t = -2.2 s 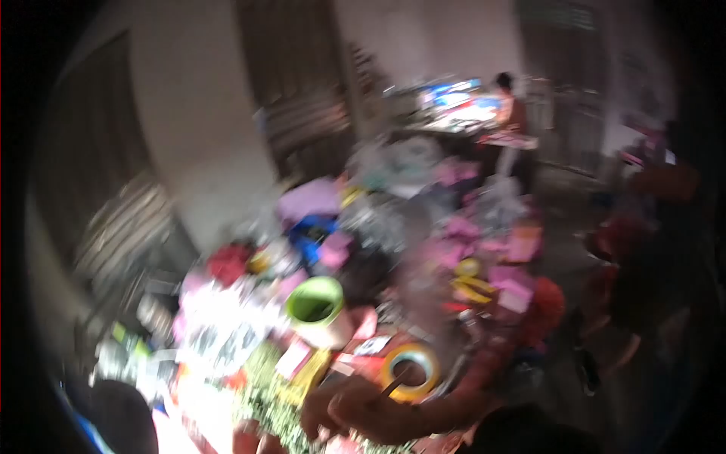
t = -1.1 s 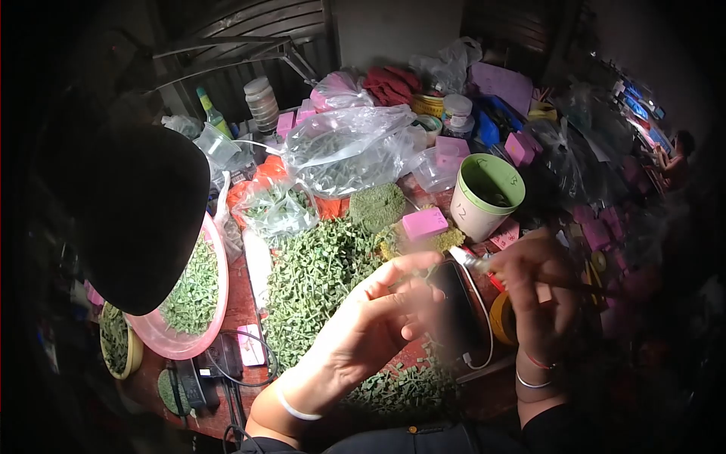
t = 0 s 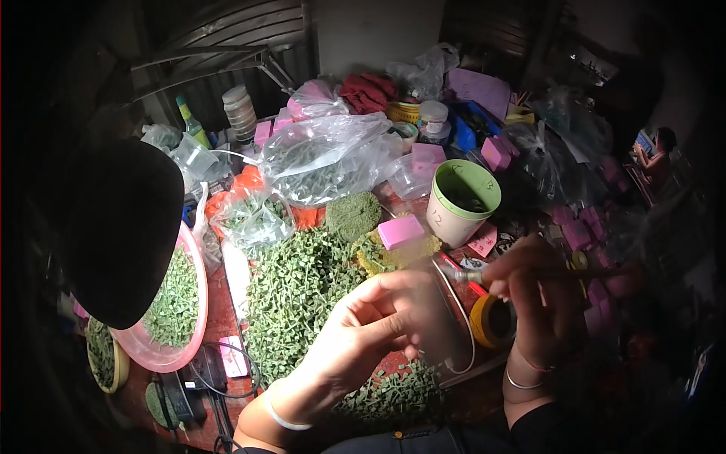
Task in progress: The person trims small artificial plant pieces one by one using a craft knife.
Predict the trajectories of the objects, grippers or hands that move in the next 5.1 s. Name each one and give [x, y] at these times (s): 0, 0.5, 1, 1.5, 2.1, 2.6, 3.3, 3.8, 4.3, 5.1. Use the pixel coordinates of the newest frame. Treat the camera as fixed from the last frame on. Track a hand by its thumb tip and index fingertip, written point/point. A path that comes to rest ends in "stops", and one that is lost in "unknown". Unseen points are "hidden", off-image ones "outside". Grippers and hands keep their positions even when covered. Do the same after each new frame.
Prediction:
wooden-handled craft knife: [535, 274] [541, 293] [529, 295] [496, 342] [497, 364] [515, 374] [523, 292] [512, 305] [483, 271] [482, 357]
small green plastic plant piece: hidden hidden hidden hidden hidden hidden hidden [402, 309] [347, 275] [392, 349]
left hand: [419, 313]/[423, 280] [415, 324]/[421, 287] [418, 317]/[422, 287] [434, 347]/[417, 307] [417, 367]/[408, 341] [411, 364]/[403, 350] [401, 310]/[405, 289] [412, 319]/[415, 299] [344, 289]/[348, 263] [382, 351]/[393, 337]
right hand: [507, 275]/[491, 275] [517, 289]/[503, 287] [493, 288]/[484, 286] [453, 353]/[462, 316] [461, 372]/[465, 355] [477, 366]/[482, 353] [477, 295]/[470, 293] [453, 309]/[451, 308] [455, 258]/[429, 263] [444, 363]/[437, 355]

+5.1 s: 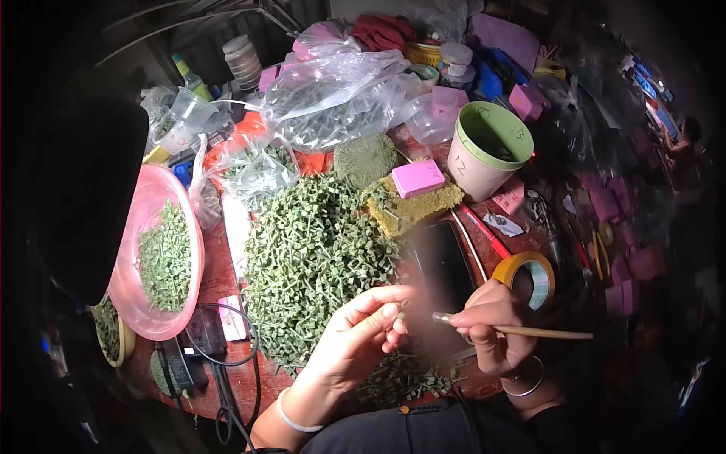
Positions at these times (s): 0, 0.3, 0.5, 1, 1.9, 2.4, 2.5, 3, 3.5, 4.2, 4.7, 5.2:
wooden-handled craft knife: [510, 329] [505, 338] [493, 347] [502, 331] [501, 317] [499, 328] [499, 328] [498, 321] [508, 305] [494, 346] [486, 352] [477, 364]
small green plastic plant piece: [403, 306] [407, 310] [405, 315] [409, 326] [413, 335] [405, 334] [405, 334] [409, 337] [409, 337] [406, 332] stops
left hand: [391, 309]/[405, 292] [396, 311]/[409, 296] [396, 310]/[405, 294] [400, 315]/[410, 305] [405, 320]/[415, 313] [402, 317]/[415, 312] [403, 317]/[414, 312] [406, 321]/[416, 316] [407, 321]/[419, 315] [401, 318]/[412, 310] [397, 318]/[408, 310] [396, 319]/[406, 314]
right hand: [464, 332]/[457, 321] [451, 331]/[448, 319] [444, 335]/[443, 321] [453, 330]/[450, 320] [448, 322]/[452, 319] [451, 324]/[451, 319] [450, 325]/[450, 319] [449, 324]/[450, 320] [470, 308]/[464, 310] [452, 338]/[450, 322] [448, 339]/[442, 327] [443, 347]/[433, 339]

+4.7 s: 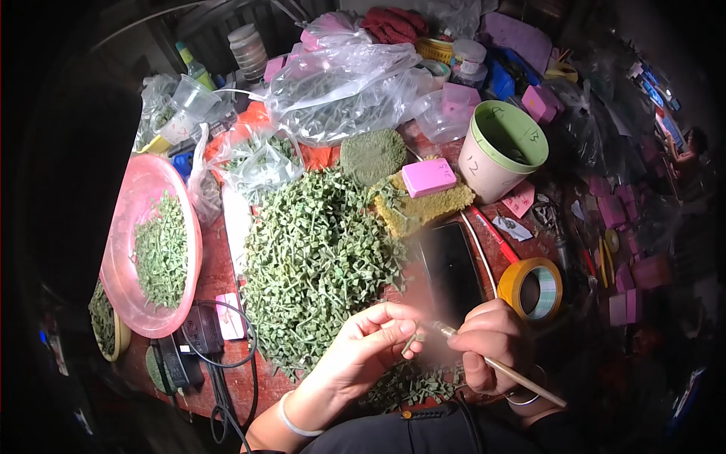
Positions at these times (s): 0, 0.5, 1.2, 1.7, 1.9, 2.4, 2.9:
wooden-handled craft knife: [497, 364] [487, 375] [493, 372] [485, 379] [508, 363] [491, 373] [482, 386]
right hand: [458, 349]/[454, 338] [452, 357]/[444, 350] [458, 352]/[451, 350] [451, 360]/[444, 357] [468, 351]/[465, 342] [457, 357]/[453, 350] [447, 368]/[445, 357]

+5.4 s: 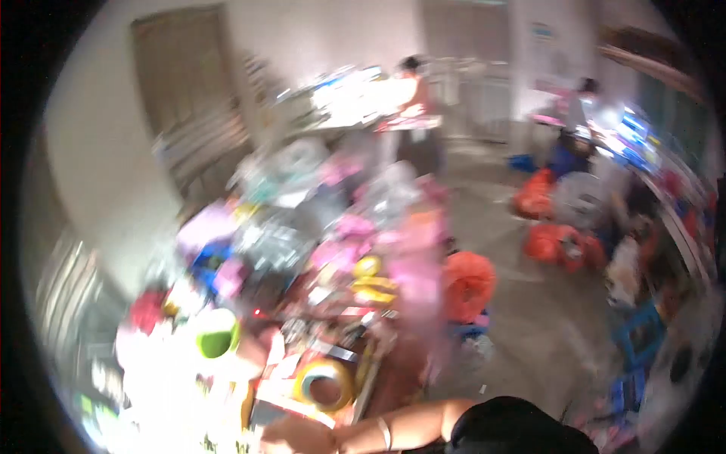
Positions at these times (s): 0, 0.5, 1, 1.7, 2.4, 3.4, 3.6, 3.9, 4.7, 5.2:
wooden-handled craft knife: hidden outside outside outside [266, 439] [270, 438] [271, 440] [268, 453] outside outside
right hand: [280, 453]/[267, 447] outside/[244, 446] outside outside outside outside/[261, 451] outside/[257, 451] outside outside outside

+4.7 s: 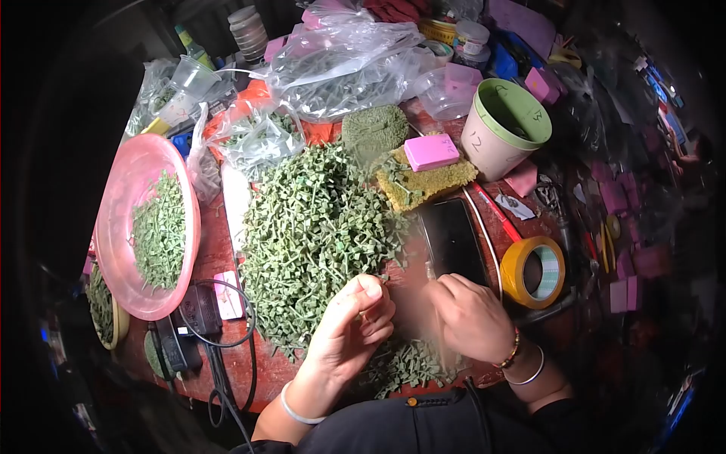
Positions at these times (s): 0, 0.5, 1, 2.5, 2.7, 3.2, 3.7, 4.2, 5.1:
wooden-handled craft knife: [434, 297] [458, 309] [488, 321] [506, 320] [500, 319] [433, 275] [420, 291] [466, 298] [478, 340]
small green plastic plant piece: hidden [411, 314] [400, 318] [403, 309] [392, 324] hidden hidden hidden hidden
left hand: [372, 290]/[367, 305] [415, 317]/[410, 298] [389, 304]/[399, 292] [408, 316]/[414, 300] [406, 318]/[413, 302] [367, 289]/[367, 304] [370, 287]/[366, 302] [406, 316]/[408, 292] [393, 303]/[404, 292]
right hand: [438, 307]/[435, 299] [431, 313]/[443, 299] [446, 318]/[448, 295] [452, 324]/[446, 308] [446, 322]/[443, 306] [430, 272]/[428, 260] [424, 286]/[417, 276] [435, 302]/[441, 290] [438, 318]/[433, 308]

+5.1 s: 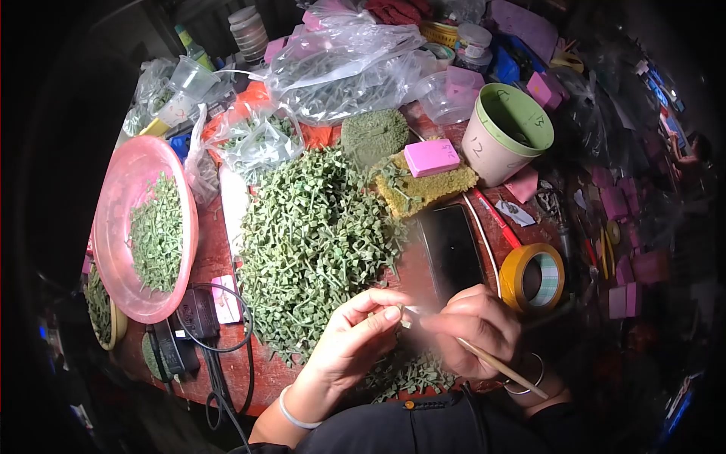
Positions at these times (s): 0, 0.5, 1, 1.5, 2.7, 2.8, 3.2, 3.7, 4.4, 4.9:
wooden-handled craft knife: [476, 351] [471, 359] [475, 353] [478, 357] [514, 329] [512, 330] [513, 325] [489, 341] [503, 322] [424, 360]
small green plastic plant piece: [405, 319] [402, 325] [404, 324] [405, 325] [409, 317] [408, 318] [405, 312] [405, 310] [387, 312] hidden
left hand: [391, 312]/[402, 300] [388, 315]/[399, 307] [391, 314]/[403, 306] [390, 318]/[402, 308] [399, 316]/[407, 303] [401, 319]/[407, 306] [396, 312]/[406, 301] [394, 315]/[406, 305] [399, 319]/[396, 307] [361, 293]/[369, 298]
right hand: [436, 328]/[431, 318] [434, 337]/[423, 329] [437, 330]/[429, 322] [435, 334]/[430, 324] [457, 326]/[457, 309] [454, 327]/[455, 310] [458, 326]/[456, 310] [436, 337]/[435, 317] [450, 319]/[448, 303] [416, 339]/[405, 326]

